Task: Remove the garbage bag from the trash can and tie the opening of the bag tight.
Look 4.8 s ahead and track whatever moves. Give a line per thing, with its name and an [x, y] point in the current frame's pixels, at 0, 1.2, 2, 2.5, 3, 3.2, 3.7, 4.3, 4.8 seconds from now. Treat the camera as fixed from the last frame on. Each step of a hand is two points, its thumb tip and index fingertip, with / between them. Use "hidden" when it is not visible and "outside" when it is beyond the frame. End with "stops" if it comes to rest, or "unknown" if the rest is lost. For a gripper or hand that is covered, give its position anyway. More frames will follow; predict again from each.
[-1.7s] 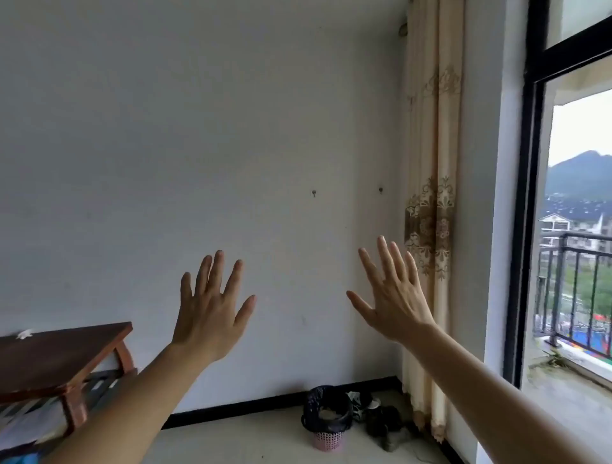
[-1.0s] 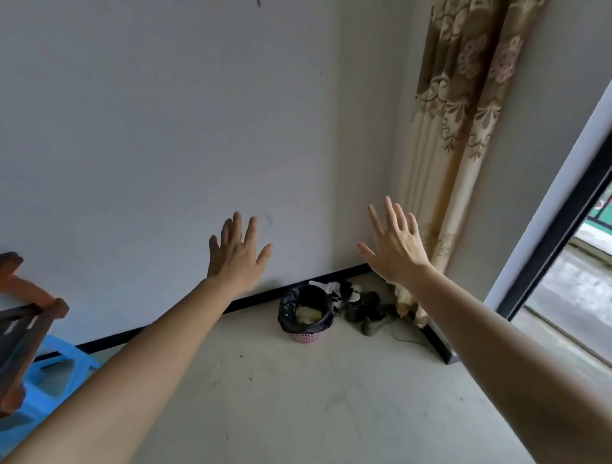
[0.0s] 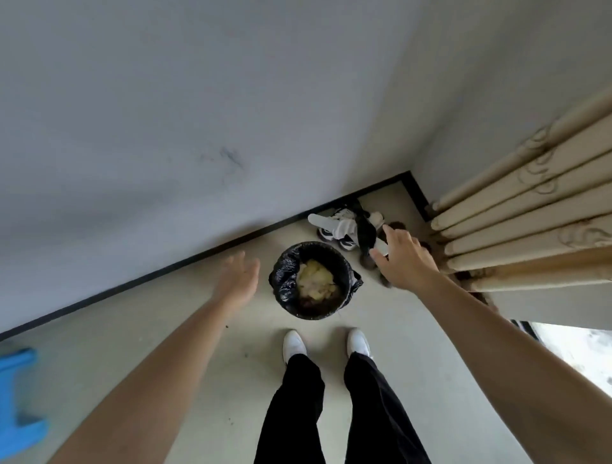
black plastic garbage bag: [314, 280] [309, 274] [318, 278] [313, 284] [281, 302] [243, 337] [199, 378] [216, 361] [230, 329]
left hand: [254, 259]/[241, 253] [280, 277]/[275, 280] [315, 294]/[317, 289] [279, 281]/[277, 285] [205, 317]/[201, 321] [151, 355]/[159, 366] [145, 383]/[147, 377] [211, 378]/[187, 371] [202, 320]/[191, 312]
right hand: [373, 247]/[387, 225] [341, 277]/[344, 279] [337, 292]/[338, 296] [344, 267]/[347, 272] [327, 251]/[328, 245] [304, 274]/[303, 274] [236, 340]/[238, 329] [241, 384]/[261, 338] [234, 318]/[250, 293]

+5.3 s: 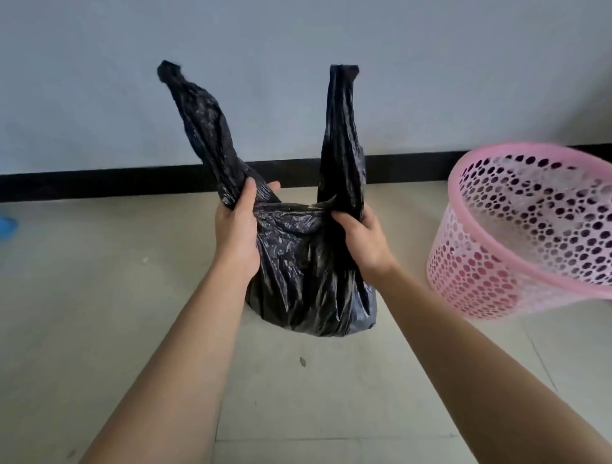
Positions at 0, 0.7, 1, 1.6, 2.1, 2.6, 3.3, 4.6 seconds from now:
black plastic garbage bag: [304, 254] [319, 257] [308, 270] [311, 277] [312, 280] [317, 268] [310, 275] [312, 291]
left hand: [255, 181]/[262, 186] [275, 183]/[283, 194] [268, 199]/[254, 207] [302, 208]/[305, 240] [296, 213]/[302, 243] [270, 199]/[319, 216] [290, 218]/[299, 216] [259, 212]/[254, 226]
right hand: [331, 212]/[330, 206] [359, 189]/[362, 183] [351, 231]/[343, 237] [327, 247]/[340, 254] [317, 253]/[333, 196] [372, 184]/[364, 168] [338, 235]/[343, 206] [310, 281]/[316, 269]

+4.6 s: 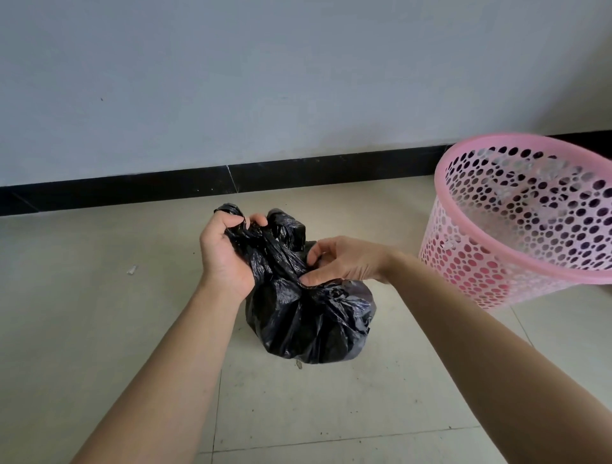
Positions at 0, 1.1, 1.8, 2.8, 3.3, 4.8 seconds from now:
black plastic garbage bag: [304, 295] [302, 281] [307, 284] [302, 286] [299, 276] [301, 287]
left hand: [246, 217]/[241, 232] [221, 188]/[228, 190] [278, 245]/[249, 253] [268, 245]/[272, 266] [251, 220]/[269, 235] [273, 231]/[276, 239]
right hand: [302, 284]/[307, 272] [385, 179]/[381, 187] [340, 231]/[382, 250] [327, 227]/[377, 250] [330, 203]/[316, 228] [305, 255]/[314, 254]

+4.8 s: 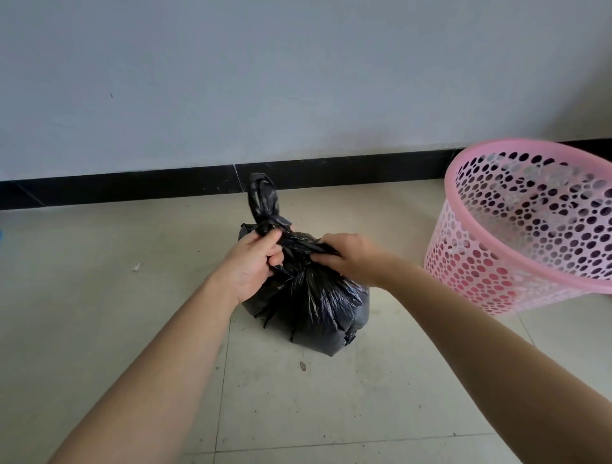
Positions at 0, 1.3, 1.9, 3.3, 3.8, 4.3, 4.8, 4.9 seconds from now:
black plastic garbage bag: [308, 289] [305, 296] [307, 289] [325, 289] [318, 292] [313, 290] [317, 296] [317, 300]
left hand: [281, 231]/[284, 240] [289, 238]/[307, 248] [284, 227]/[297, 227] [262, 209]/[284, 231] [292, 250]/[254, 245] [299, 262]/[275, 241] [302, 254]/[288, 242] [297, 244]/[282, 237]
right hand: [312, 256]/[321, 255] [319, 264]/[317, 256] [326, 216]/[325, 221] [370, 190]/[367, 196] [359, 231]/[363, 245] [328, 249]/[330, 243] [319, 250]/[319, 248] [320, 252]/[316, 251]

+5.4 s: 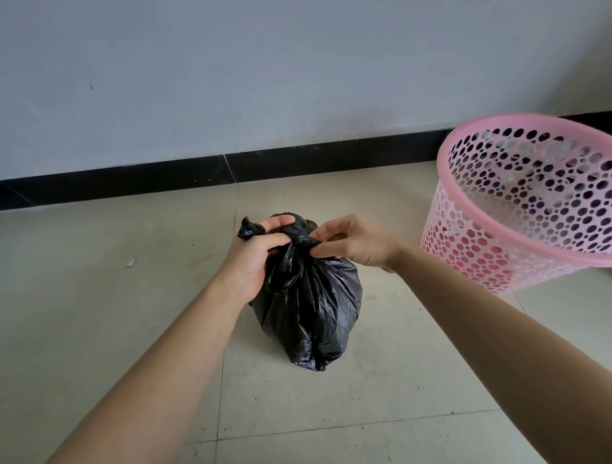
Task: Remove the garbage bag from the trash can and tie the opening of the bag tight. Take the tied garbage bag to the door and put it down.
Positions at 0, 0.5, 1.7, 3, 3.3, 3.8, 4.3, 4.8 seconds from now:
black plastic garbage bag: [306, 292] [308, 294] [310, 278] hidden hidden hidden hidden hidden
left hand: [288, 240]/[296, 222] [292, 249]/[280, 237] [262, 246]/[252, 258] unknown
right hand: [312, 251]/[308, 247] [314, 244]/[313, 251] [336, 247]/[345, 231] unknown

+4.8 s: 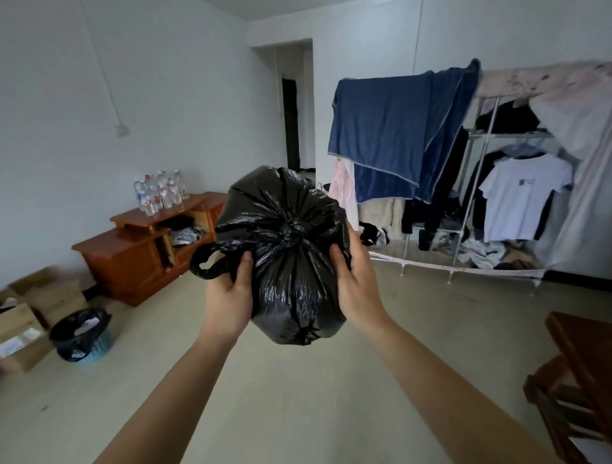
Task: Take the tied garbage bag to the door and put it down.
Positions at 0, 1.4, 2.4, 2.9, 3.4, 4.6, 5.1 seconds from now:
black plastic garbage bag: [285, 254] [277, 149] [268, 138] [275, 135] [272, 131] [287, 124] [289, 128]
left hand: [248, 252]/[247, 239] [268, 148]/[270, 147] [261, 137]/[263, 138] [270, 134]/[271, 134] [268, 130]/[269, 128] [283, 125]/[284, 124] [286, 127]/[287, 127]
right hand: [332, 243]/[339, 216] [287, 145]/[288, 142] [275, 136]/[275, 134] [280, 134]/[281, 132] [277, 130]/[277, 128] [290, 124]/[290, 124] [292, 128]/[292, 127]

